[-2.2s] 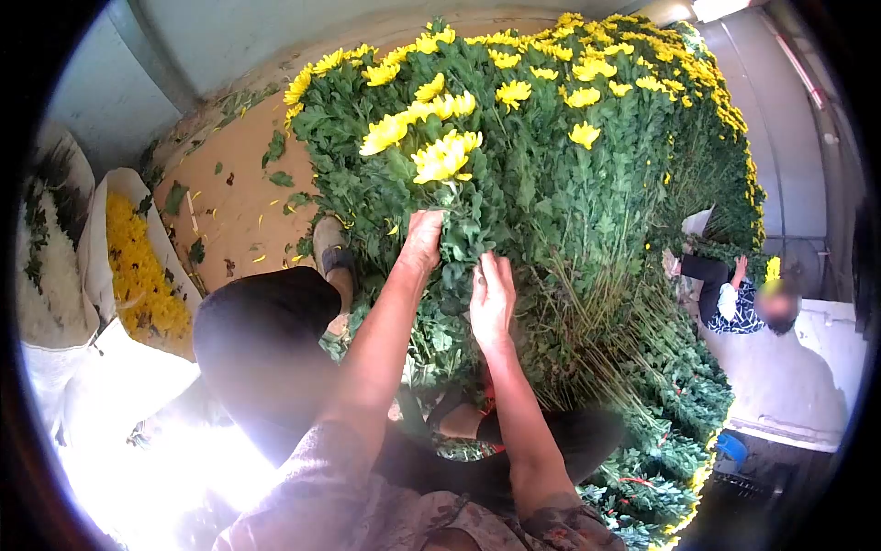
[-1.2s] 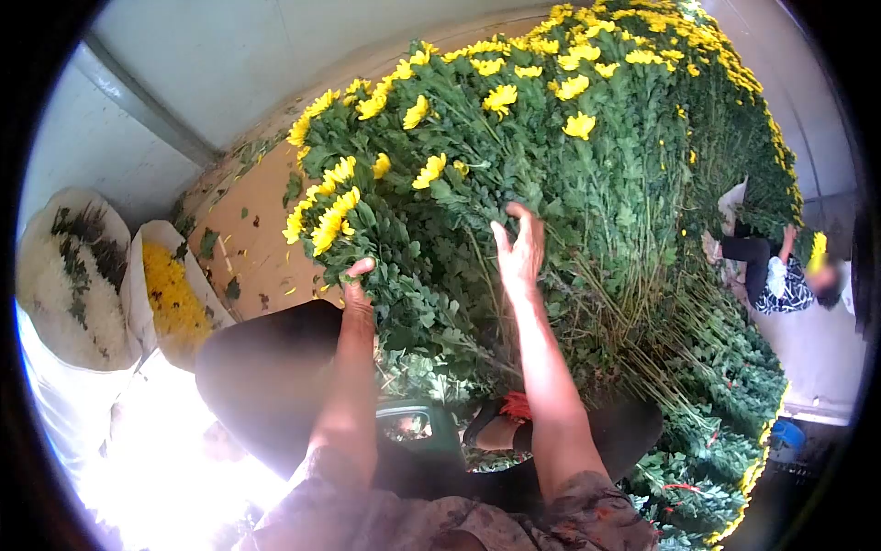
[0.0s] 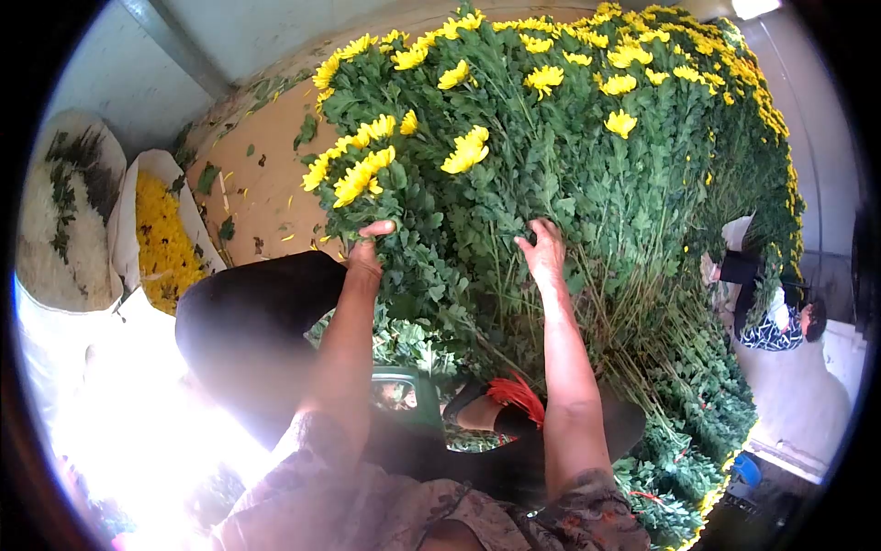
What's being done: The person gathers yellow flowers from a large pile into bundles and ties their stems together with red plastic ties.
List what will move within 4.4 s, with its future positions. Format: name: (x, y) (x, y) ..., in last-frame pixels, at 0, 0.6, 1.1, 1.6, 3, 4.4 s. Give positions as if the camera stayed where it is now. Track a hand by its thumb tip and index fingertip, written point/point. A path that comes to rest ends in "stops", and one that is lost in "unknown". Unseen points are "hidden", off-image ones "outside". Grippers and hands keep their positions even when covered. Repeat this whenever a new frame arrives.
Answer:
bunch of yellow chrysanthemums: (396, 241) (439, 210) (398, 226) (407, 221) (558, 419) (544, 370)
left hand: (386, 230)/(386, 219) (432, 188)/(439, 181) (395, 214)/(407, 209) (394, 208)/(403, 204) (553, 483)/(572, 456) (487, 406)/(532, 348)
right hand: (521, 238)/(534, 223) (470, 256)/(487, 217) (410, 265)/(430, 229) (506, 219)/(518, 196) (490, 427)/(478, 402) (555, 484)/(558, 474)

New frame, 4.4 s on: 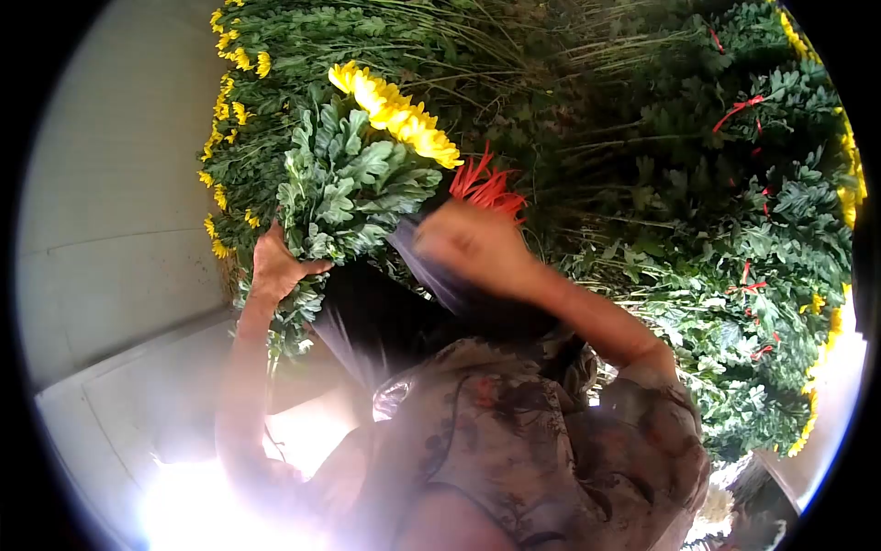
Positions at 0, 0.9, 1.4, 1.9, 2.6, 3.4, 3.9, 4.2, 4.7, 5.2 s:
bunch of yellow chrysanthemums: (337, 200) (350, 189) (346, 173) (354, 197) (317, 183) (349, 187) (214, 180) (177, 172) (307, 192) (339, 251)
red plastic tie: hidden (545, 132) hidden hidden hidden hidden (486, 89) (325, 169) (349, 302) (320, 227)
left hand: (327, 263)/(294, 213) (344, 252)/(312, 205) (320, 256)/(286, 200) (342, 282)/(312, 233) (315, 295)/(296, 248) (336, 274)/(340, 236) (293, 281)/(283, 222) (254, 296)/(247, 228) (292, 259)/(260, 200) (352, 237)/(336, 218)
right hand: (435, 245)/(431, 234) (578, 115)/(571, 115) (431, 180)/(430, 171) (442, 186)/(430, 168) (382, 162)/(372, 146) (402, 148)/(381, 140) (440, 66)/(428, 81) (253, 300)/(253, 256) (376, 376)/(382, 334) (299, 138)/(317, 184)

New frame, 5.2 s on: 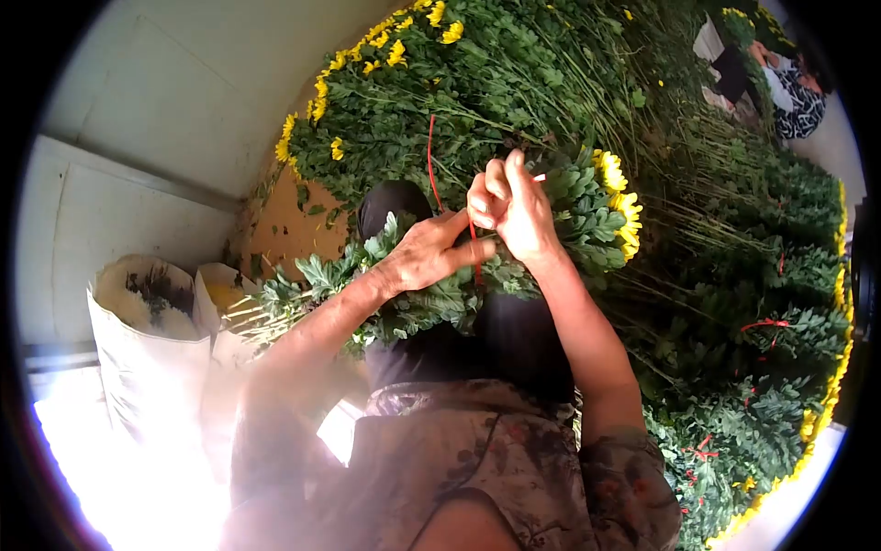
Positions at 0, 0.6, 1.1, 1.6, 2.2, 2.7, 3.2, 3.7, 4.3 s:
bunch of yellow chrysanthemums: (461, 255) (442, 261) (437, 256) (444, 255) (436, 256) (432, 261) (435, 267) (439, 263) (439, 256)
red plastic tie: (471, 227) (413, 219) (448, 226) (443, 240) (445, 222) (443, 239) (445, 256) (448, 228) (444, 232)
left hand: (489, 254)/(473, 225) (457, 255)/(450, 251) (444, 220)/(447, 221) (436, 230)/(438, 226) (438, 207)/(423, 206) (403, 220)/(390, 218) (431, 185)/(424, 218) (448, 248)/(451, 240) (428, 243)/(432, 218)
right hand: (525, 150)/(504, 194) (414, 213)/(418, 203) (472, 194)/(459, 225) (456, 227)/(463, 223) (457, 212)/(446, 200) (474, 256)/(487, 257) (460, 262)/(470, 271) (454, 232)/(457, 225) (456, 236)/(463, 237)

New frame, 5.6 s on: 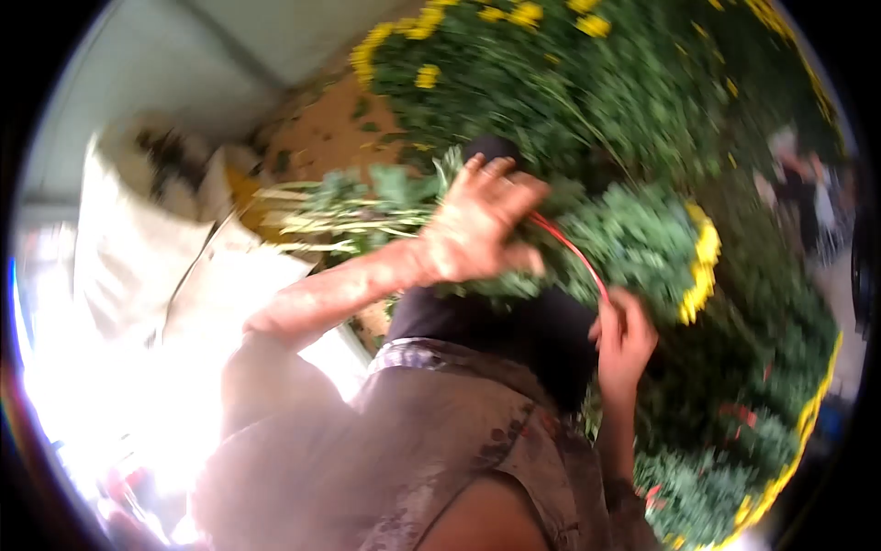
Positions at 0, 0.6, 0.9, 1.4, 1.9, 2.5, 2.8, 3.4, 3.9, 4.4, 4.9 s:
bunch of yellow chrysanthemums: (516, 241) (550, 201) (588, 214) (622, 209) (686, 236) (759, 496) outside (572, 550) hidden hidden hidden
red plastic tie: (562, 241) (684, 282) (705, 320) (737, 317) (717, 274) outside hidden outside hidden hidden hidden
bunch of yellow chrysanthemums: hidden hidden hidden hidden hidden hidden hidden hidden hidden (536, 81) (494, 95)
left hand: (530, 258)/(548, 187) (443, 223)/(464, 146) (292, 164)/(287, 115) (371, 148)/(379, 151) (482, 125)/(493, 125) (512, 122)/(521, 104) (524, 160)/(529, 144) (480, 131)/(490, 119) (543, 235)/(546, 220) (523, 171)/(526, 156) (476, 98)/(452, 106)
right hand: (604, 308)/(605, 296) (664, 271)/(636, 230) (684, 301)/(663, 264) (700, 318)/(688, 278) (680, 259)/(679, 235) unknown

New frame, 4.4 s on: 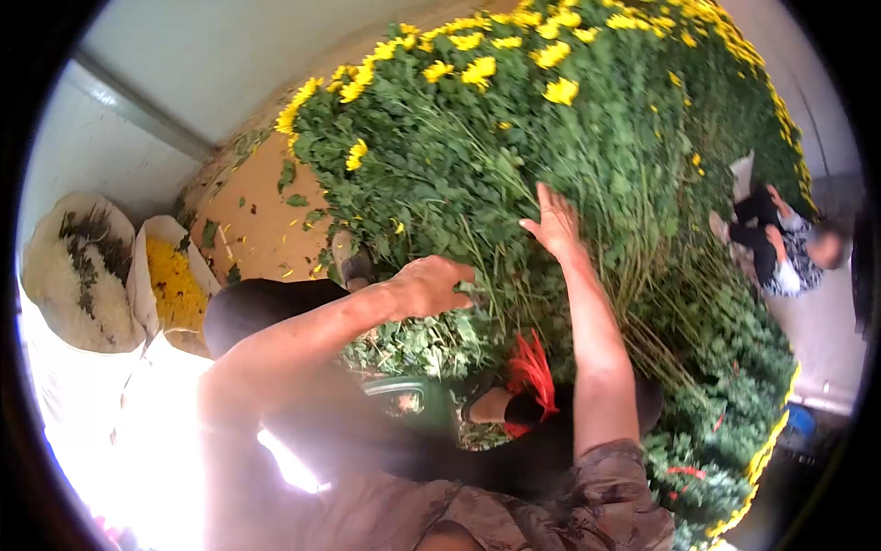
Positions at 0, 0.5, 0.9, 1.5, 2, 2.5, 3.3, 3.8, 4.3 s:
bunch of yellow chrysanthemums: (482, 158) (432, 182) (451, 183) (453, 226) (442, 203) (433, 201) (405, 216) (428, 203) (432, 204)
left hand: (463, 307)/(467, 279) (408, 207)/(381, 202) (425, 159)/(391, 165) (443, 215)/(448, 206) (437, 183)/(448, 184) (428, 188)/(435, 189) (391, 192)/(402, 190) (405, 195)/(417, 191) (398, 174)/(420, 175)
right hand: (528, 219)/(543, 181) (501, 254)/(508, 224) (508, 306)/(510, 296) (477, 333)/(489, 328) (565, 184)/(576, 172) (462, 216)/(462, 205) (483, 223)/(490, 209) (469, 213)/(474, 200) (442, 236)/(459, 214)

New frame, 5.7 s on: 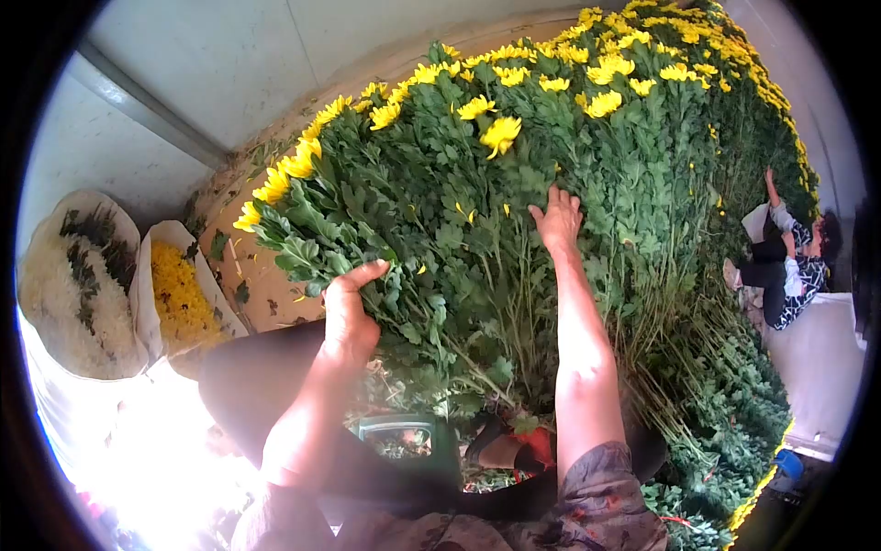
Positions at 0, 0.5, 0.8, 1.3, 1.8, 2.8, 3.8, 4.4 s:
bunch of yellow chrysanthemums: (369, 269) (379, 269) (386, 275) (379, 260) (385, 299) (401, 285) (415, 284) (416, 286)
yellow flower stem with drooping petals: (512, 220) (511, 245) (542, 300) (446, 374) (508, 256) (490, 254) stops
single yellow flower stem: hidden hidden hidden hidden hidden (606, 191) (603, 225) (577, 243)
left hand: (378, 265)/(379, 258) (390, 265)/(395, 259) (396, 264)/(393, 255) (401, 258)/(424, 265) (372, 258)/(376, 250) (395, 254)/(404, 253) (405, 254)/(413, 251) (403, 253)/(409, 252)
right hand: (536, 209)/(554, 189) (530, 221)/(538, 197) (545, 266)/(548, 261) (476, 331)/(469, 320) (489, 240)/(519, 226) (545, 221)/(561, 207) (603, 231)/(627, 219) (573, 240)/(593, 227)

